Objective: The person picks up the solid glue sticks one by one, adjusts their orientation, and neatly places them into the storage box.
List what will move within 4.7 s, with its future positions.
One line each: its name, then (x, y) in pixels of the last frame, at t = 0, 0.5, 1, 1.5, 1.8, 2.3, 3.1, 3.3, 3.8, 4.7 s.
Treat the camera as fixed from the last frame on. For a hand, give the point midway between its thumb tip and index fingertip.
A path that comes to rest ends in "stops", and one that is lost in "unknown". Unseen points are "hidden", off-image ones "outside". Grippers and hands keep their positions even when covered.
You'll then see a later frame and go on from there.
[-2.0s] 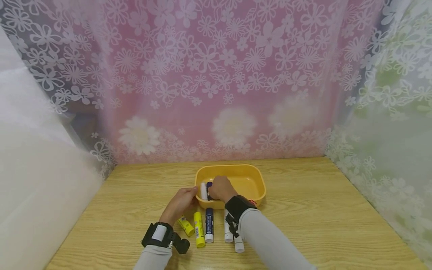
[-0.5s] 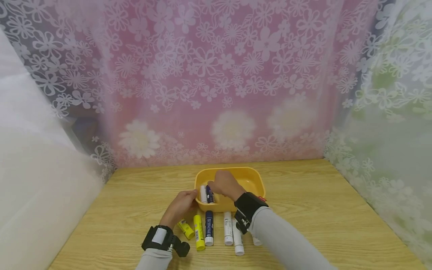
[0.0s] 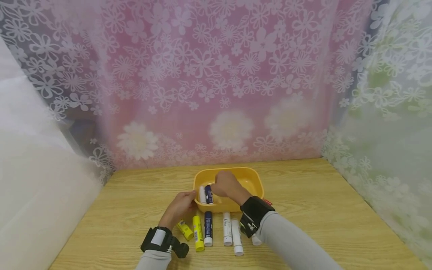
right hand: (221, 188) (224, 189) (226, 194) (233, 202) (241, 202) (253, 212) (255, 223) stops

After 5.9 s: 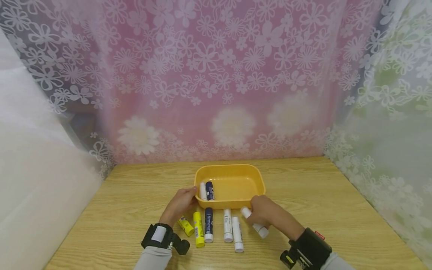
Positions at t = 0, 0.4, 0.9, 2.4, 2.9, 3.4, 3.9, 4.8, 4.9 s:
white glue stick: (255, 223) (251, 219) (247, 204) (233, 175) (226, 178) (222, 183) (218, 190) stops
right hand: (256, 221) (253, 218) (248, 203) (233, 175) (226, 177) (224, 182) (220, 190) stops

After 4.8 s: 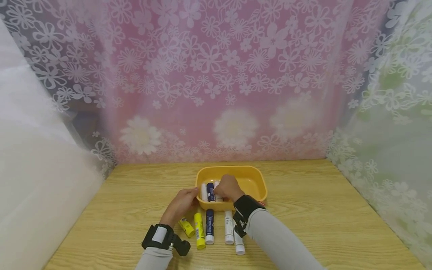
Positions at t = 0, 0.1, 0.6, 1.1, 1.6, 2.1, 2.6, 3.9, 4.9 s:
right hand: (221, 192) (221, 192) (222, 193) (222, 192) (223, 193) (225, 193) (225, 193) (230, 182) (239, 187)

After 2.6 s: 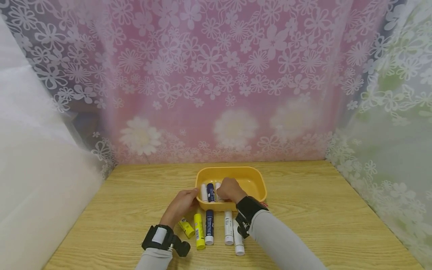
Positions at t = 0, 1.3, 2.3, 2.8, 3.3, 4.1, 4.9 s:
right hand: (225, 194) (230, 182) (239, 187) (244, 209) (242, 221) (243, 225) (244, 224)

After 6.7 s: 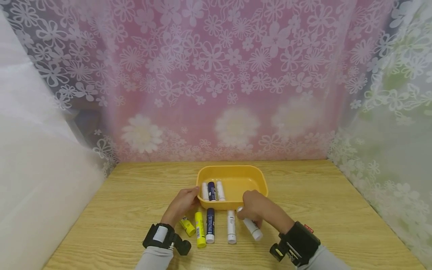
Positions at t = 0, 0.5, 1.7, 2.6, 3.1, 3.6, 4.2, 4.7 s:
white glue stick: (250, 224) (248, 215) (240, 196) (228, 188) (225, 190) stops
right hand: (247, 216) (245, 208) (238, 190) (228, 181) (228, 184) (229, 185) stops

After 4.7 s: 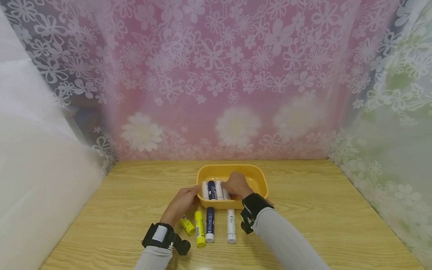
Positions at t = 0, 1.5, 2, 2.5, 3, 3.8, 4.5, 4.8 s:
right hand: (229, 187) (231, 185) (232, 184) (232, 182) (247, 171) (265, 181) (264, 190) (264, 191)

